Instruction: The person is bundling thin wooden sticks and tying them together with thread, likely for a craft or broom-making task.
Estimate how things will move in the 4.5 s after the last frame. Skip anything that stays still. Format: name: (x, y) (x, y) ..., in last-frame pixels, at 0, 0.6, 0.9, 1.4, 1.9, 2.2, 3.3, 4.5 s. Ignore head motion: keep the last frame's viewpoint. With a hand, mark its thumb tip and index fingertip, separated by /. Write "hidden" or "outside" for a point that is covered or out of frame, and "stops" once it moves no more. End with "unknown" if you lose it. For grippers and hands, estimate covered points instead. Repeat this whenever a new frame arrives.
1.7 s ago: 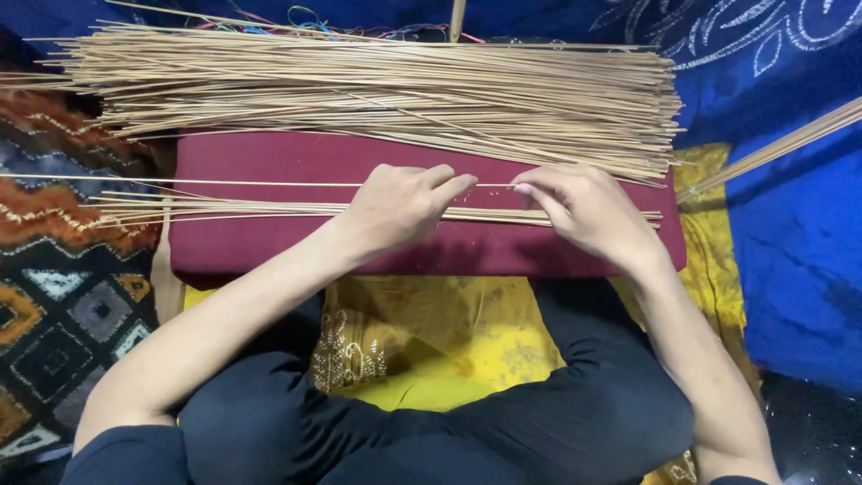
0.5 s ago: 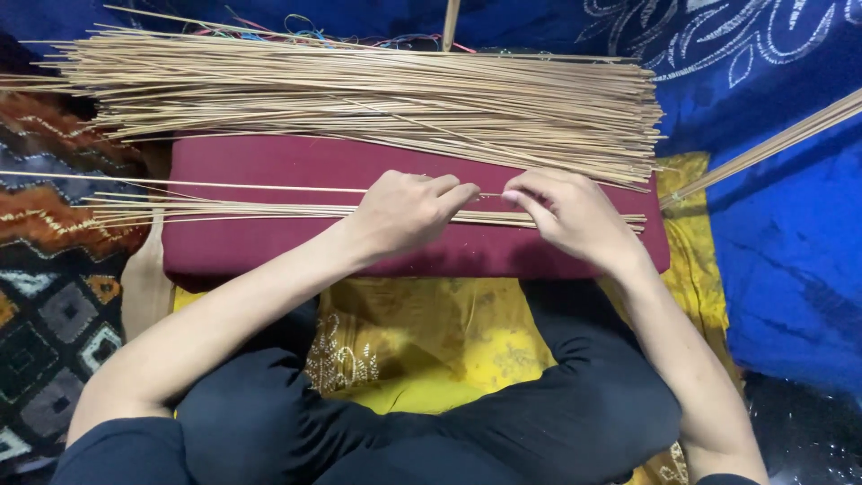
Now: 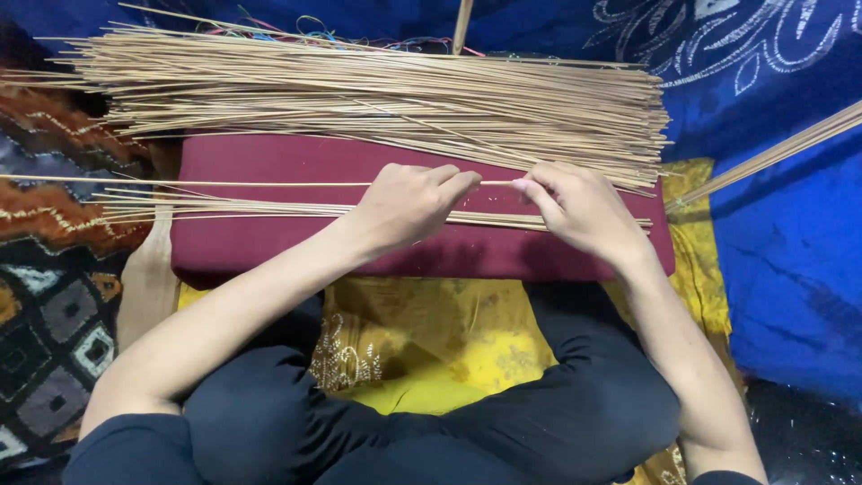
thin wooden stick: (256, 183) (261, 188) (274, 183) (300, 190) (332, 178) (353, 180) (433, 189) (525, 204)
left hand: (458, 182)/(471, 178) (458, 190)/(461, 192) (459, 189)/(458, 191) (459, 193)/(457, 196) (450, 190)/(446, 191) (446, 190)/(442, 192) (441, 191)/(443, 195) (427, 190)/(422, 192)
right hand: (528, 188)/(531, 201) (502, 204)/(495, 192) (513, 199)/(504, 190) (512, 199)/(493, 199) (512, 197)/(497, 196) (513, 197)/(498, 199) (497, 204)/(484, 211) (500, 199)/(481, 201)

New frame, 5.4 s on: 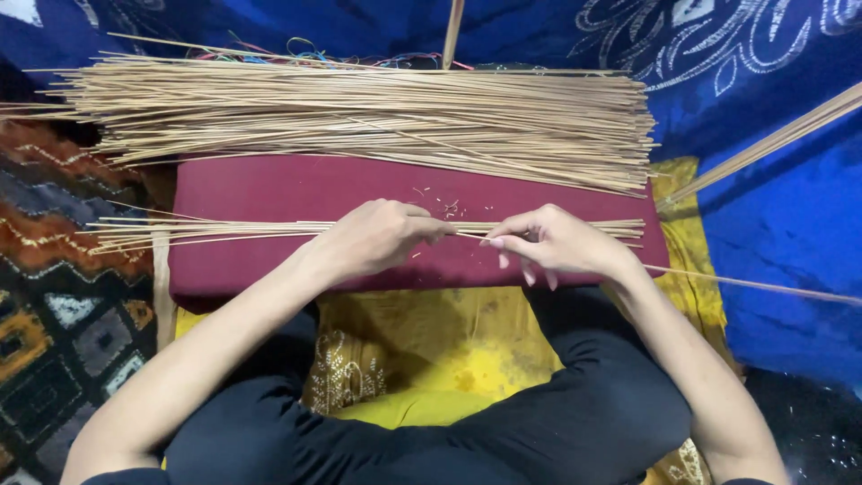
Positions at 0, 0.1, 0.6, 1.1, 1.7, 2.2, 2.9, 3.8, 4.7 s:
thin wooden stick: (603, 259) (606, 261) (636, 271) (664, 280) (663, 302) (638, 277) (575, 246) (353, 215) (332, 189)
left hand: (424, 231)/(440, 235) (428, 233)/(445, 237) (427, 225)/(443, 232) (418, 224)/(433, 235) (413, 228)/(424, 240) (370, 206)/(390, 208) (376, 166)/(399, 168) (451, 218)/(467, 218) (428, 188)/(445, 190)
right hand: (504, 244)/(485, 245) (499, 248)/(480, 245) (508, 236)/(492, 242) (474, 228)/(458, 237) (463, 237)/(447, 246) (473, 219)/(451, 227) (484, 213)/(465, 216) (462, 227)/(470, 247) (494, 207)/(486, 219)

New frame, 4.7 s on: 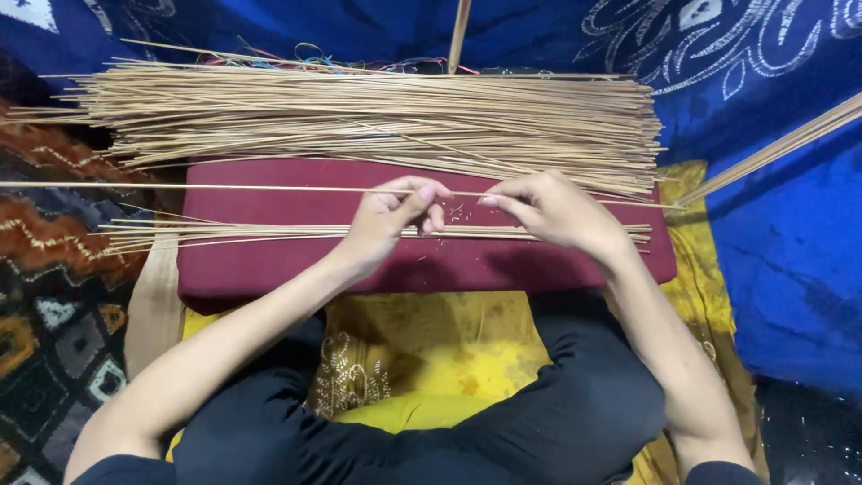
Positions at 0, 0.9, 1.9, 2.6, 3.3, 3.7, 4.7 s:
thin wooden stick: (337, 189) (272, 215) (257, 194) (259, 200) (243, 226) (258, 230) (352, 222)
left hand: (431, 186)/(448, 188) (465, 206)/(481, 214) (467, 199)/(483, 199) (468, 201)/(487, 186) (432, 223)/(473, 207) (439, 230)/(472, 217) (445, 229)/(461, 224)
right hand: (496, 204)/(489, 217) (505, 221)/(489, 213) (515, 214)/(503, 221) (513, 215)/(498, 221) (572, 204)/(566, 216) (542, 224)/(530, 222) (512, 233)/(502, 231)

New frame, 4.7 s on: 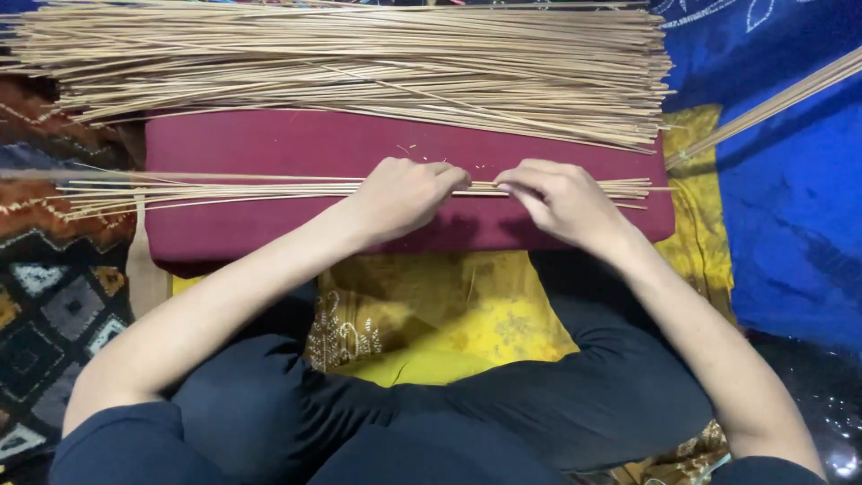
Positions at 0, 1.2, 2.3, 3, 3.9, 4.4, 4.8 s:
thin wooden stick: (337, 179) (460, 192) (558, 208) (616, 201) (628, 200) (615, 203) (545, 189)
left hand: (438, 186)/(456, 181) (424, 207)/(441, 197) (415, 192)/(428, 189) (398, 196)/(413, 192) (391, 200)/(400, 197) (378, 175)/(404, 169) (403, 167)/(424, 175)
right hand: (510, 189)/(499, 187) (483, 201)/(468, 203) (474, 207)/(459, 200) (472, 192)/(458, 201) (453, 196)/(440, 207) (419, 186)/(407, 202) (436, 190)/(411, 184)

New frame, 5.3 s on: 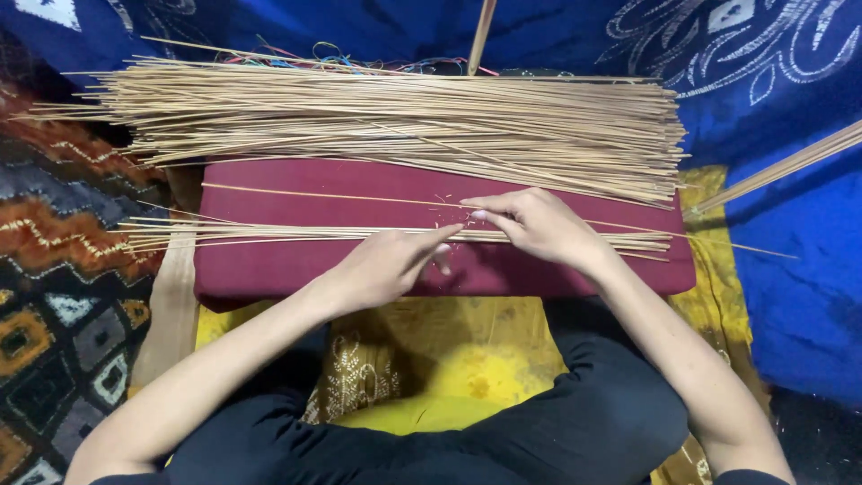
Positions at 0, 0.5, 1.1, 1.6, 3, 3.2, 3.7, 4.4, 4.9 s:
thin wooden stick: (501, 209) (461, 212) (427, 222) (375, 230) hidden hidden hidden hidden hidden
small bundle of wooden sticks: (395, 233) (395, 233) (395, 233) (395, 233) (435, 246) (426, 244) (422, 248) (389, 243) (417, 250)
left hand: (435, 248)/(459, 230) (401, 219)/(428, 204) (405, 221)/(415, 214) (407, 224)/(416, 222) (514, 253)/(499, 241) (503, 242)/(491, 238) (525, 262)/(501, 248) (499, 241)/(482, 244) (518, 257)/(500, 254)
right hand: (483, 220)/(468, 210) (518, 220)/(505, 215) (512, 230)/(505, 222) (543, 229)/(538, 221) (546, 244)/(547, 238) (576, 239)/(596, 192) (763, 218)/(657, 173) (686, 214)/(659, 183) (572, 256)/(583, 251)

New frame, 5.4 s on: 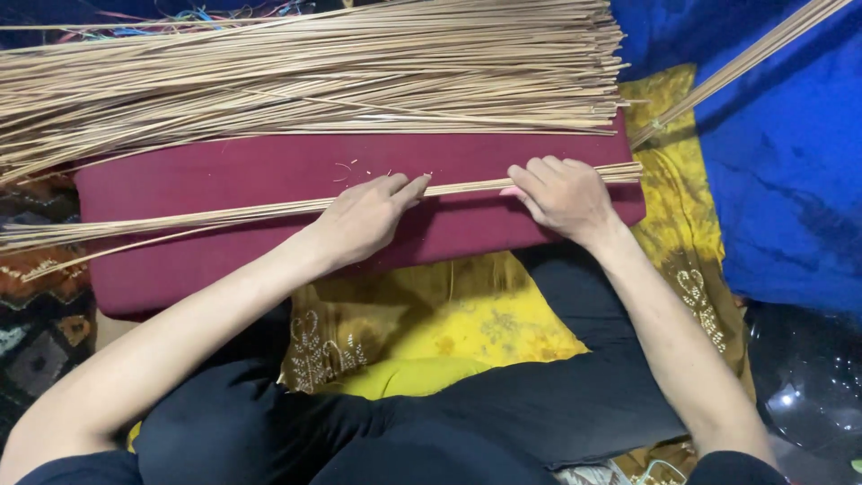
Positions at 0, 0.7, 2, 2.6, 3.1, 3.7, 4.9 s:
small bundle of wooden sticks: (321, 206) (299, 217) (268, 211) stops
thin wooden stick: hidden hidden (362, 128) (386, 131) (422, 147) (295, 192) (224, 242)
left hand: (411, 201)/(421, 185) (384, 205)/(403, 186) (380, 145)/(386, 101) (395, 127)/(410, 120) (421, 151)/(451, 126) (419, 174)/(445, 165) (413, 186)/(430, 177)
right hand: (509, 187)/(514, 168) (509, 194)/(512, 165) (549, 96)/(541, 98) (587, 97)/(577, 99) (625, 105)/(617, 90) (516, 145)/(504, 143) (589, 104)/(575, 85)

